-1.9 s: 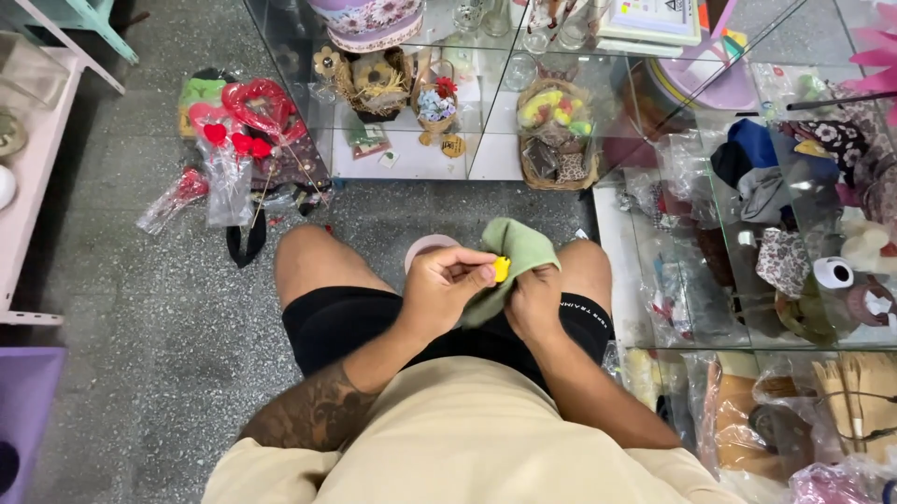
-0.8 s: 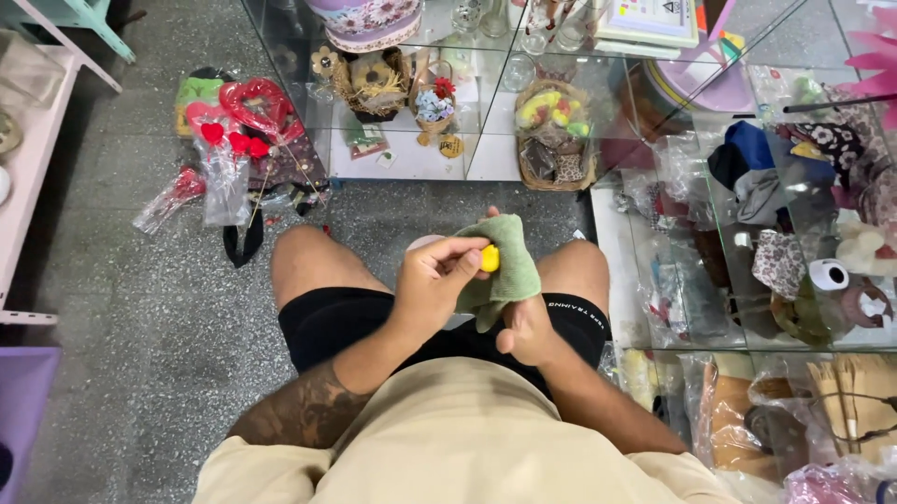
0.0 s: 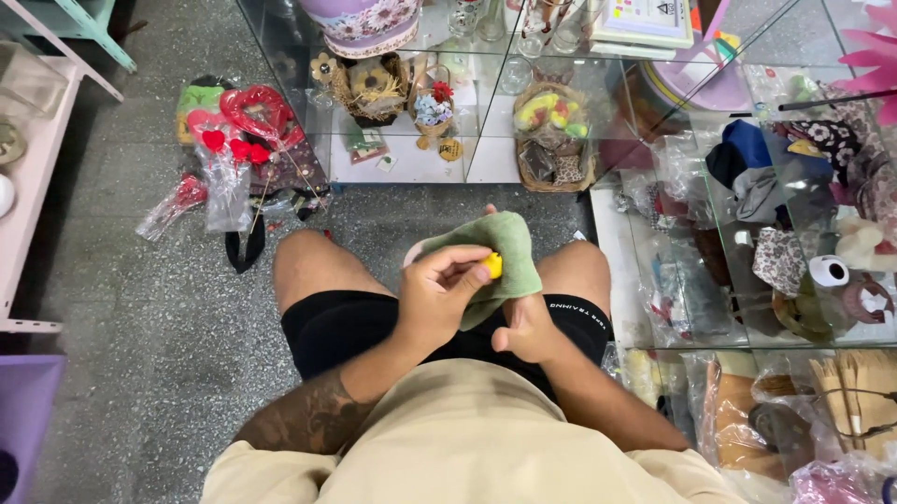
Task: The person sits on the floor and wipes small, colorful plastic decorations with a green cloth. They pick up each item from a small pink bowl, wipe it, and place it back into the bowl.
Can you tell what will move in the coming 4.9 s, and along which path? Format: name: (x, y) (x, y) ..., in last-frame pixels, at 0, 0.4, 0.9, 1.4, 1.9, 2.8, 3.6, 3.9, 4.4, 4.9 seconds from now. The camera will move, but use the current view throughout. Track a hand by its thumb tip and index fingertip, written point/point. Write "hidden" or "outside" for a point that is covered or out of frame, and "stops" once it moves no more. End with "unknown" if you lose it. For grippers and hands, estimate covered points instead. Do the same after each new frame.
green cloth: (507, 258) (506, 267) (505, 262) (494, 267) (502, 259) (500, 264) (508, 255) (505, 254) (502, 256) (500, 285)
small yellow plastic fruit: (492, 265) (477, 249) (485, 260) (471, 254) (491, 273) (484, 261) (497, 275) (498, 276) (492, 272) (475, 263)
left hand: (487, 264)/(486, 247) (469, 248)/(472, 234) (484, 264)/(477, 242) (479, 264)/(466, 239) (493, 275)/(487, 257) (481, 259)/(480, 241) (502, 280)/(495, 257) (497, 274)/(493, 259) (483, 268)/(486, 253) (461, 258)/(468, 245)
right hand: (490, 335)/(498, 222) (490, 359)/(502, 226) (479, 350)/(486, 222) (461, 351)/(482, 242) (481, 346)/(490, 222) (465, 347)/(485, 244) (482, 344)/(491, 220) (468, 336)/(486, 235) (471, 336)/(476, 243) (533, 259)/(476, 241)

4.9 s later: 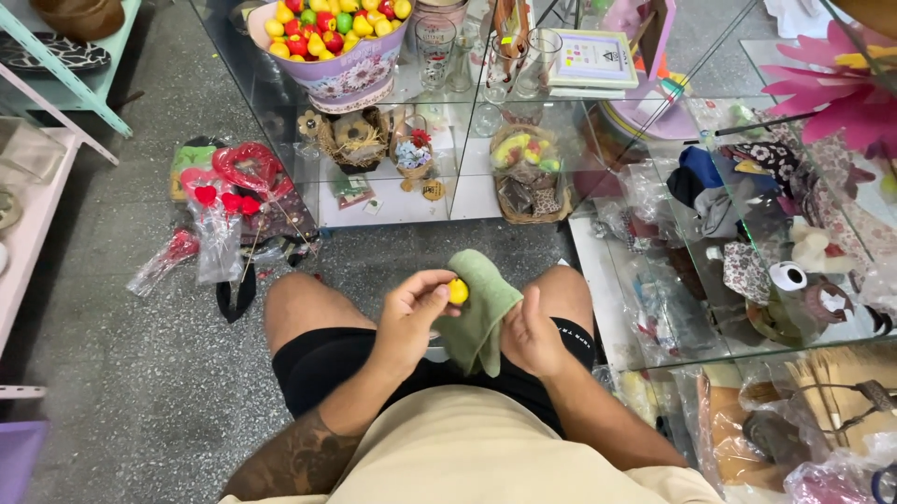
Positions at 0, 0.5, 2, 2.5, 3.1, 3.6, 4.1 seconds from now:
green cloth: (479, 308) (500, 289) (497, 298) (493, 303) (495, 298) (493, 282) (504, 281)
small yellow plastic fruit: (457, 291) (466, 304) (474, 295) (478, 298) (487, 305) (458, 265) (433, 278)
left hand: (444, 287)/(450, 275) (452, 295)/(464, 285) (476, 298)/(472, 286) (475, 300)/(475, 291) (486, 304)/(484, 286) (455, 267)/(458, 254) (440, 284)/(436, 276)
right hand: (507, 281)/(455, 268) (571, 260)/(506, 247) (489, 287)/(483, 278) (486, 297)/(484, 281) (504, 278)/(493, 272) (504, 252)/(503, 248) (516, 247)/(520, 246)

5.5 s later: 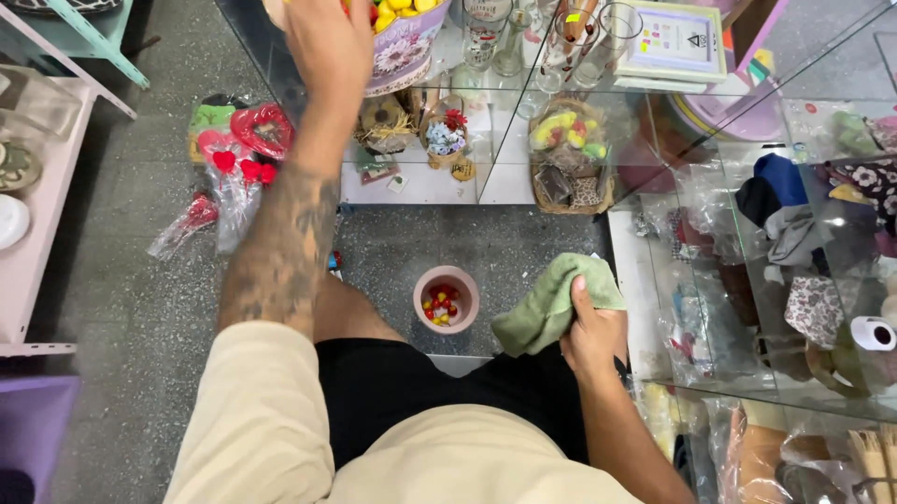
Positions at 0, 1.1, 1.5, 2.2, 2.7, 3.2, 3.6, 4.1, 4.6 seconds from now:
green cloth: (554, 301) (524, 371) (530, 358) (535, 340) (512, 354) (510, 371) (527, 364) (524, 375) (524, 383)
small yellow plastic fruit: hidden hidden (503, 354) (510, 348) (489, 330) (505, 350) (510, 363) (514, 357) (511, 366)
left hand: (368, 4)/(365, 9) (501, 316)/(502, 306) (507, 333)/(504, 319) (506, 338)/(503, 320) (510, 349)/(489, 314) (510, 363)/(500, 328) (522, 382)/(510, 343) (511, 358)/(509, 336) (522, 382)/(506, 343)
right hand: (579, 280)/(576, 268) (532, 362)/(494, 347) (527, 349)/(498, 358) (537, 345)/(512, 345) (550, 347)/(528, 334) (520, 343)/(523, 328) (522, 363)/(523, 350) (529, 369)/(528, 358) (528, 367)/(533, 366)

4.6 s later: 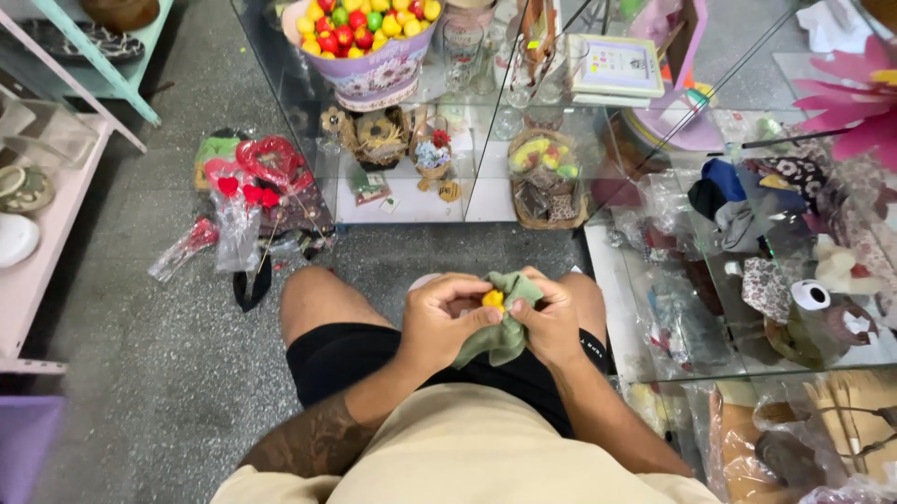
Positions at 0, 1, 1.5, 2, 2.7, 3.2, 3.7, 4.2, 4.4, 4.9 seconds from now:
green cloth: (505, 319) (506, 327) (508, 315) (495, 305) (498, 300) (506, 291) stops
small yellow plastic fruit: (492, 300) (498, 304) (492, 298) (480, 285) stops
left hand: (501, 311)/(487, 282) (496, 305)/(491, 288) (502, 312)/(489, 289) (488, 292)/(481, 275) (492, 286)/(485, 263) (505, 296)/(487, 271) (498, 289)/(482, 267) (485, 285)/(482, 270) (477, 285)/(479, 264) (484, 287)/(482, 265)
right hand: (506, 302)/(512, 307) (507, 316)/(506, 303) (501, 308)/(506, 302) (510, 294)/(488, 291) (503, 288)/(491, 295) (515, 295)/(495, 294) (517, 300)/(500, 302) (514, 298)/(498, 310) stops

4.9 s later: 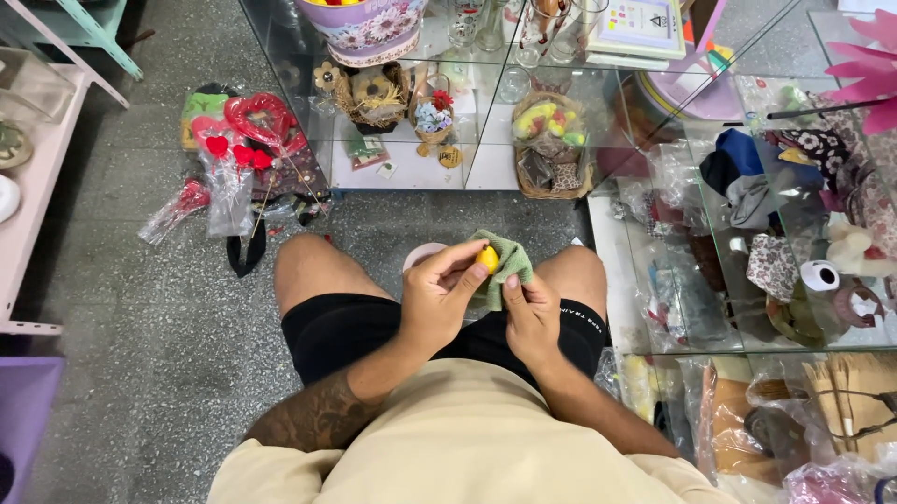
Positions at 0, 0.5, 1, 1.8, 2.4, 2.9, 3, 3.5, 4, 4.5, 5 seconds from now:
green cloth: (506, 266) (508, 264) (507, 265) (508, 282) (509, 294) (522, 284) (522, 282) (521, 284) (507, 282) (495, 264) (557, 286)
small yellow plastic fruit: (486, 259) (492, 262) (489, 262) (491, 269) (498, 277) (504, 283) (499, 279) (500, 282) (492, 268) (485, 256) (481, 249)
left hand: (485, 263)/(484, 239) (490, 266)/(490, 244) (499, 274)/(488, 246) (501, 285)/(488, 256) (495, 277)/(498, 260) (499, 286)/(501, 263) (503, 292)/(497, 258) (506, 294)/(496, 267) (499, 276)/(488, 249) (487, 261)/(484, 242) (472, 251)/(474, 238)
right hand: (512, 273)/(493, 283) (517, 271)/(495, 279) (515, 272)/(495, 277) (503, 283)/(500, 280) (511, 284)/(510, 286) (524, 271)/(521, 291) (516, 272)/(517, 288) (525, 272)/(516, 280) (515, 268)/(509, 276) (508, 274)/(487, 262) (524, 272)/(515, 248)

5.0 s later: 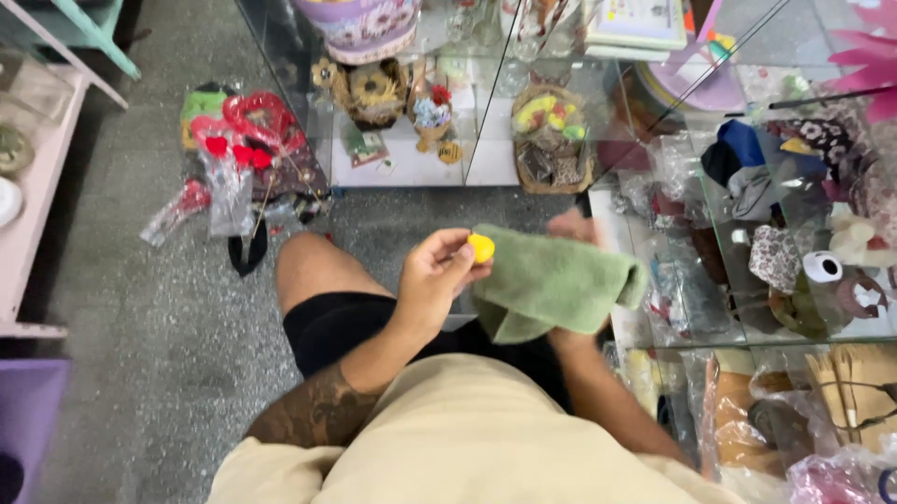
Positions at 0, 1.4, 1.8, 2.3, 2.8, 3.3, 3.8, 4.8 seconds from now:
green cloth: (555, 283) (503, 290) (523, 264) (530, 249) (511, 245) (504, 254) (505, 258) (499, 253)
small yellow plastic fruit: (479, 248) (488, 257) (451, 235) (440, 242) hidden hidden hidden hidden
left hand: (470, 249)/(473, 237) (488, 259)/(484, 241) (451, 237)/(448, 224) (446, 251)/(444, 238) (436, 237)/(432, 227) (453, 249)/(449, 242) (478, 245)/(476, 235) (433, 260)/(428, 256)
right hand: (522, 269)/(513, 246) (493, 270)/(506, 244) (510, 260)/(521, 235) (516, 249)/(525, 226) (505, 235)/(516, 211) (493, 234)/(506, 211) stops

